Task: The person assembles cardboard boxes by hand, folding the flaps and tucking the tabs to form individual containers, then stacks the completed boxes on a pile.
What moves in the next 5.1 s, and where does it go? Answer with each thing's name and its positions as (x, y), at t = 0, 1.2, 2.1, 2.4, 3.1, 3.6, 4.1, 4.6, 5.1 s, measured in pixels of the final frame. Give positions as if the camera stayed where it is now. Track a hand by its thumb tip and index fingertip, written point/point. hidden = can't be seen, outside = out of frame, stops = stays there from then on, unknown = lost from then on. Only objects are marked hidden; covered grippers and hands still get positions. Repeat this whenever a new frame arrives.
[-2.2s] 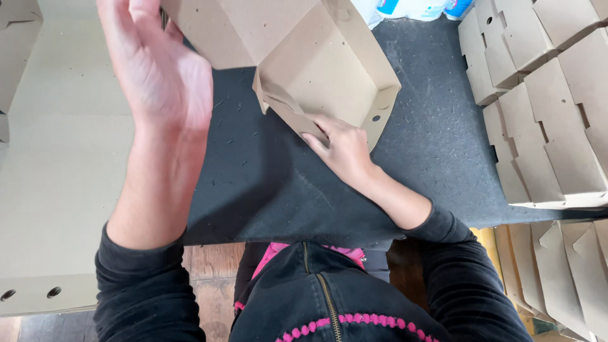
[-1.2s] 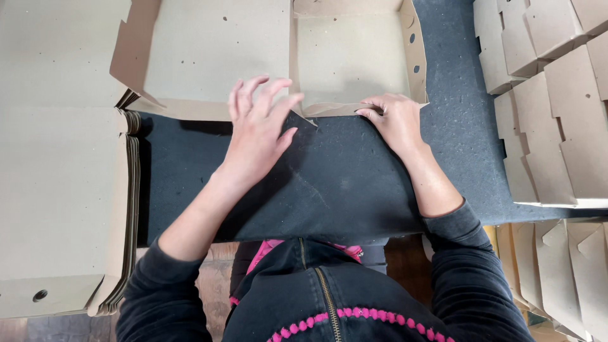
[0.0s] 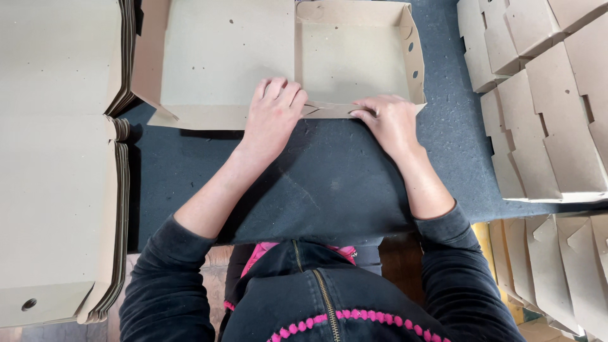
brown cardboard clamshell box: (283, 62) (304, 59) (300, 64) (310, 71) (322, 65) stops
left hand: (291, 110)/(295, 99) (176, 102)/(166, 102) (198, 106)/(189, 98) (222, 104)/(216, 92) (342, 110)/(341, 111) (334, 110)/(334, 107) (321, 103)/(318, 107) (335, 104)/(334, 105) (328, 109)/(326, 104)
right hand: (354, 113)/(356, 104) (301, 99)/(306, 103) (321, 96)/(318, 88) (403, 99)/(406, 85) (376, 116)/(381, 114) (377, 117)/(380, 115) (375, 116)/(380, 116) (374, 119)/(377, 118) (373, 118)/(374, 120)

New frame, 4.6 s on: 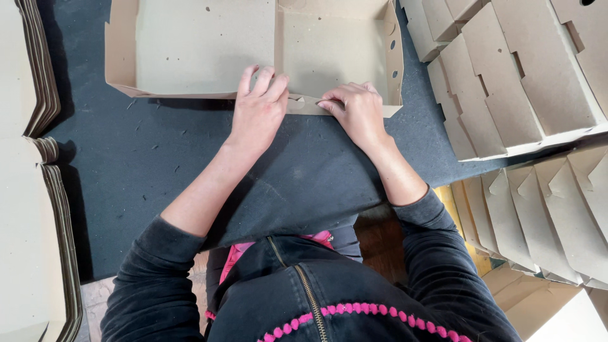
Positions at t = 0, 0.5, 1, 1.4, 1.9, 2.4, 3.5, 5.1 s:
brown cardboard clamshell box: (264, 52) (264, 53) (264, 52) (262, 54) (265, 54) (264, 54) (263, 67) (275, 68)
left hand: (281, 92)/(280, 93) (274, 98)/(271, 93) (280, 88)/(279, 97) (276, 100)/(271, 94) (286, 94)/(286, 95) (287, 88)/(288, 92) (177, 53)/(95, 45) (174, 13)/outside
right hand: (322, 102)/(325, 101) (321, 102)/(322, 103) (310, 103)/(313, 103) (305, 105)/(305, 104) (303, 106)/(308, 101) (300, 105)/(304, 100) (395, 32)/(401, 15) (340, 108)/(342, 105)

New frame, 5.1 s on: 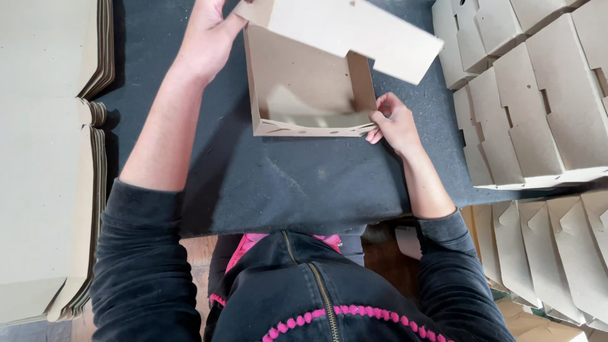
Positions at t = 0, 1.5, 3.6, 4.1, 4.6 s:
brown cardboard clamshell box: (323, 66) (298, 60) hidden hidden hidden
left hand: outside (248, 104)/(237, 78) (206, 63)/(212, 53) (205, 62)/(214, 54) (208, 75)/(205, 57)
right hand: (373, 115)/(375, 112) (353, 103)/(362, 82) outside unknown

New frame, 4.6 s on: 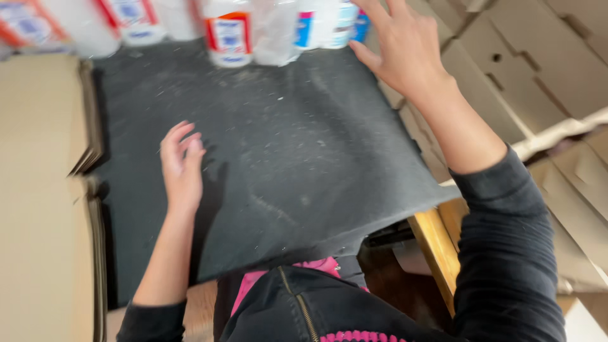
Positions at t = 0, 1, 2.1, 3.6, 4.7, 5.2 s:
brown cardboard box folded from a flat blank: (40, 190) outside outside (272, 103) (264, 107) (261, 107)
left hand: (187, 145)/(182, 131) outside outside (269, 178)/(278, 181) (282, 164)/(287, 164) (281, 166)/(285, 167)

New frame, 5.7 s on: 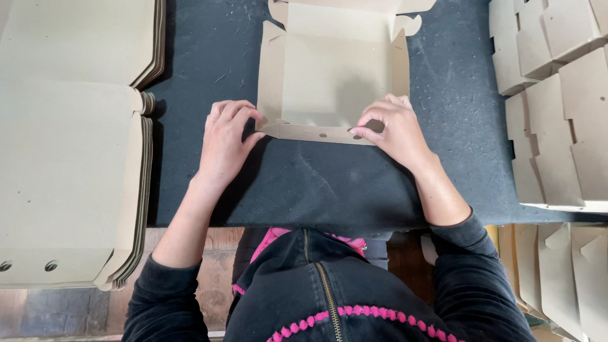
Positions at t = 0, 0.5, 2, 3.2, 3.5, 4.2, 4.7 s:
brown cardboard box folded from a flat blank: (334, 62) (337, 64) (343, 53) (351, 54) (347, 56) (334, 54) (296, 63)
left hand: (263, 138)/(260, 117) (266, 132)/(261, 130) (335, 149)/(327, 115) (293, 101)/(278, 107) (290, 99)/(281, 100) (272, 96)/(259, 96) (294, 128)/(295, 106)
right hand: (352, 131)/(359, 129) (351, 129)/(360, 130) (435, 50)/(423, 54) (358, 100)/(360, 101) (337, 104)/(346, 106) (339, 114)/(349, 110) (427, 135)/(433, 106)

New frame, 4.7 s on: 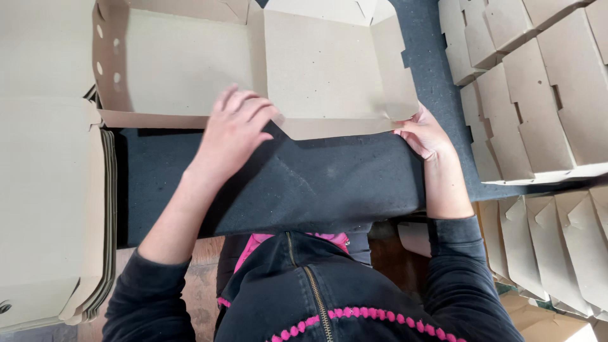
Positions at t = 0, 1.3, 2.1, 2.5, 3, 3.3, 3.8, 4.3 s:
brown cardboard box folded from a flat blank: (261, 66) (261, 64) (280, 74) (316, 70) (288, 68) (297, 79) (244, 40) (255, 47)
left hand: (267, 130)/(266, 109) (319, 105)/(321, 103) (335, 84)/(339, 84) outside (234, 25)/(243, 11) (152, 30)/(182, 3) (60, 69)/(139, 27) (171, 93)/(200, 89)
right hand: (393, 128)/(396, 101) (384, 109)/(389, 107) (422, 82)/(429, 63) (502, 28)/outside (421, 84)/(445, 26) (263, 171)/(269, 93) (321, 114)/(321, 104) (351, 90)/(353, 87)

